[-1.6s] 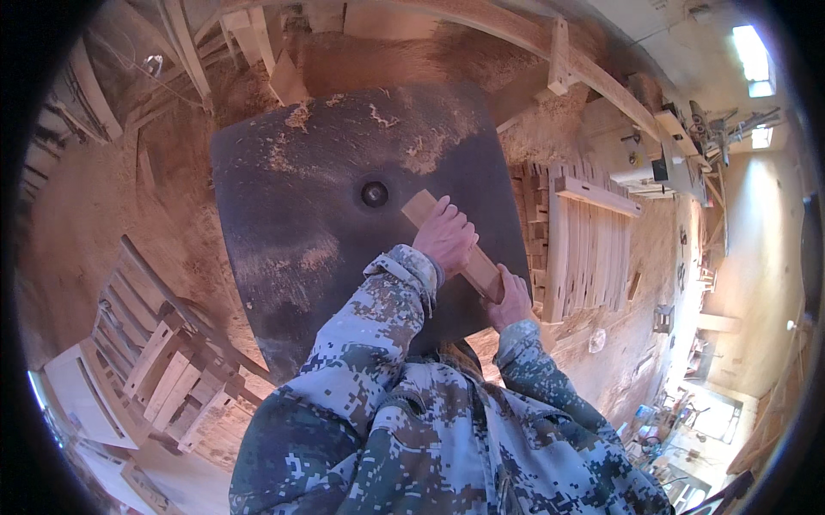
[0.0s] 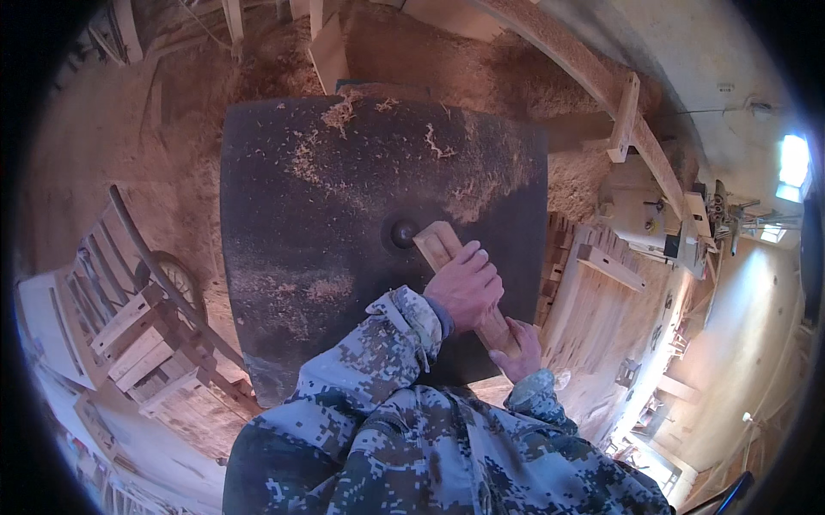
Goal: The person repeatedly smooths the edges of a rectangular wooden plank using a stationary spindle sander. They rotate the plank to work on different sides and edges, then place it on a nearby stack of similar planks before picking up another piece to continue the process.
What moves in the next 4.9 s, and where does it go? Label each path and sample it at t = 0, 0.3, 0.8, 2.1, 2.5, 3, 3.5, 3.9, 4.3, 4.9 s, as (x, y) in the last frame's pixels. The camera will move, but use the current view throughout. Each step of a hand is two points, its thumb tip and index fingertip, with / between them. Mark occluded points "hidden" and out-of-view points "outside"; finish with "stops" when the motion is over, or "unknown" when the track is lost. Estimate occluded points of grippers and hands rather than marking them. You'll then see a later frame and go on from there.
wooden plank with mortise slots: (472, 294) (472, 293) (463, 300) (470, 293) (458, 306) (475, 292) (466, 299) (457, 304) (451, 313) (436, 344)
left hand: (491, 298)/(488, 290) (486, 285)/(480, 281) (477, 294)/(472, 290) (484, 284)/(480, 279) (470, 296)/(465, 294) (490, 285)/(486, 278) (481, 286)/(474, 283) (471, 290)/(464, 289) (451, 301)/(453, 293) (336, 299)/(314, 283)
right hand: (486, 356)/(504, 319) (487, 343)/(503, 316) (481, 348)/(496, 322) (485, 346)/(504, 317) (479, 355)/(494, 325) (494, 347)/(513, 313) (485, 351)/(503, 320) (481, 353)/(496, 323) (479, 350)/(490, 321) (511, 381)/(522, 360)

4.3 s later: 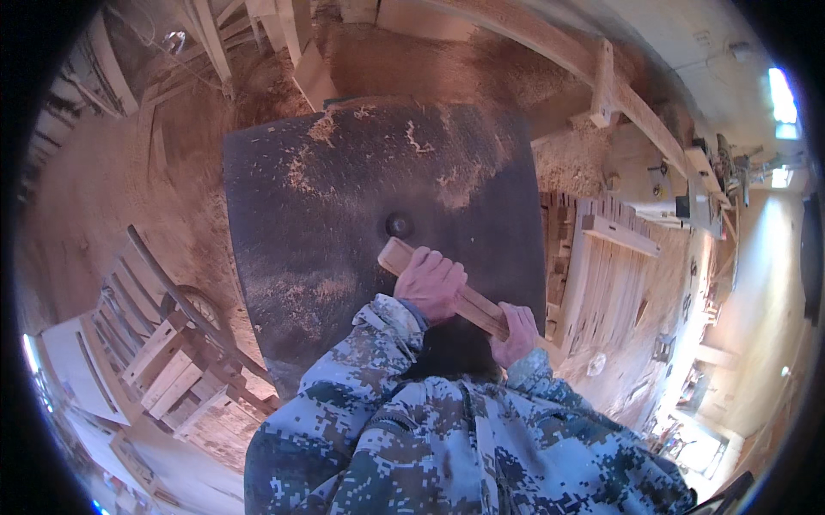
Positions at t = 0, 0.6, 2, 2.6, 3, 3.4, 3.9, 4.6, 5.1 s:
wooden plank with mortise slots: (459, 299) (451, 333) (454, 312) (459, 289) (458, 280) (459, 286) (452, 321) (461, 308) (459, 288)
left hand: (456, 286)/(456, 277) (346, 298)/(325, 287) (370, 250)/(352, 234) (345, 247)/(318, 236) (332, 254)/(309, 243) (342, 250)/(310, 247) (342, 291)/(329, 274) (379, 262)/(358, 242) (348, 254)/(320, 237)
right hand: (495, 334)/(501, 303) (536, 364)/(543, 341) (534, 364)/(537, 358) (549, 324)/(553, 318) (558, 302)/(561, 299) (549, 313)/(554, 296) (542, 356)/(544, 332) (544, 360)/(548, 344) (551, 327)/(555, 308)

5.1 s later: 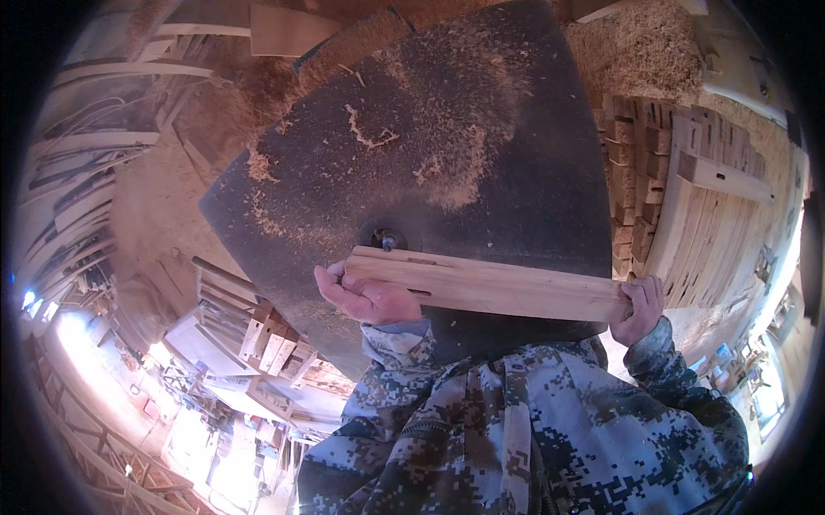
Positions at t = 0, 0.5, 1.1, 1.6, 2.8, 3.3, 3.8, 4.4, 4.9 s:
wooden plank with mortise slots: (487, 287) (484, 276) (485, 268) (462, 276) (410, 272) (371, 288) (361, 300) (304, 329) (643, 300)
left hand: (347, 280)/(317, 267) (339, 286)/(313, 272) (333, 282)/(314, 273) (331, 255)/(292, 266) (262, 280)/(244, 300) (255, 305)/(256, 303) (257, 332)/(274, 318) (195, 396)/(183, 373) (581, 330)/(613, 307)
right hand: (619, 306)/(626, 288) (632, 279)/(635, 261) (634, 266)/(636, 247) (596, 301)/(607, 268) (549, 236)/(539, 212) (466, 245)/(446, 238) (427, 253)/(406, 251) (449, 253)/(448, 234) (784, 355)/(800, 268)

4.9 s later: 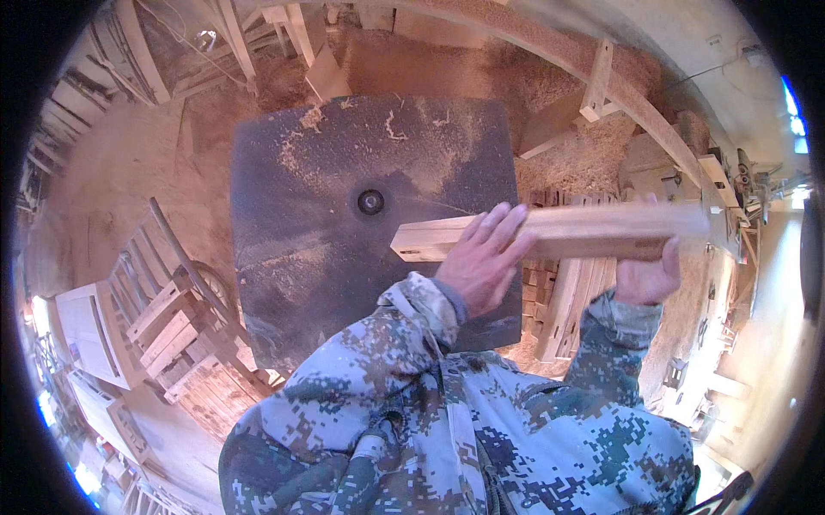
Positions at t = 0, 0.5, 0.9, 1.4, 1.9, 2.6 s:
wooden plank with mortise slots: (548, 232) (467, 291) (452, 296) (441, 289) (398, 240) (276, 284)
left hand: (507, 268)/(528, 223) (402, 284)/(409, 261) (357, 248)/(345, 233) (349, 232)/(341, 214) (268, 205)/(243, 200) (182, 319)/(174, 322)
right hand: (673, 242)/(660, 203) (588, 324)/(576, 318) (559, 320)/(552, 326) (547, 338)/(541, 346) (527, 267)/(525, 266) (336, 245)/(326, 222)

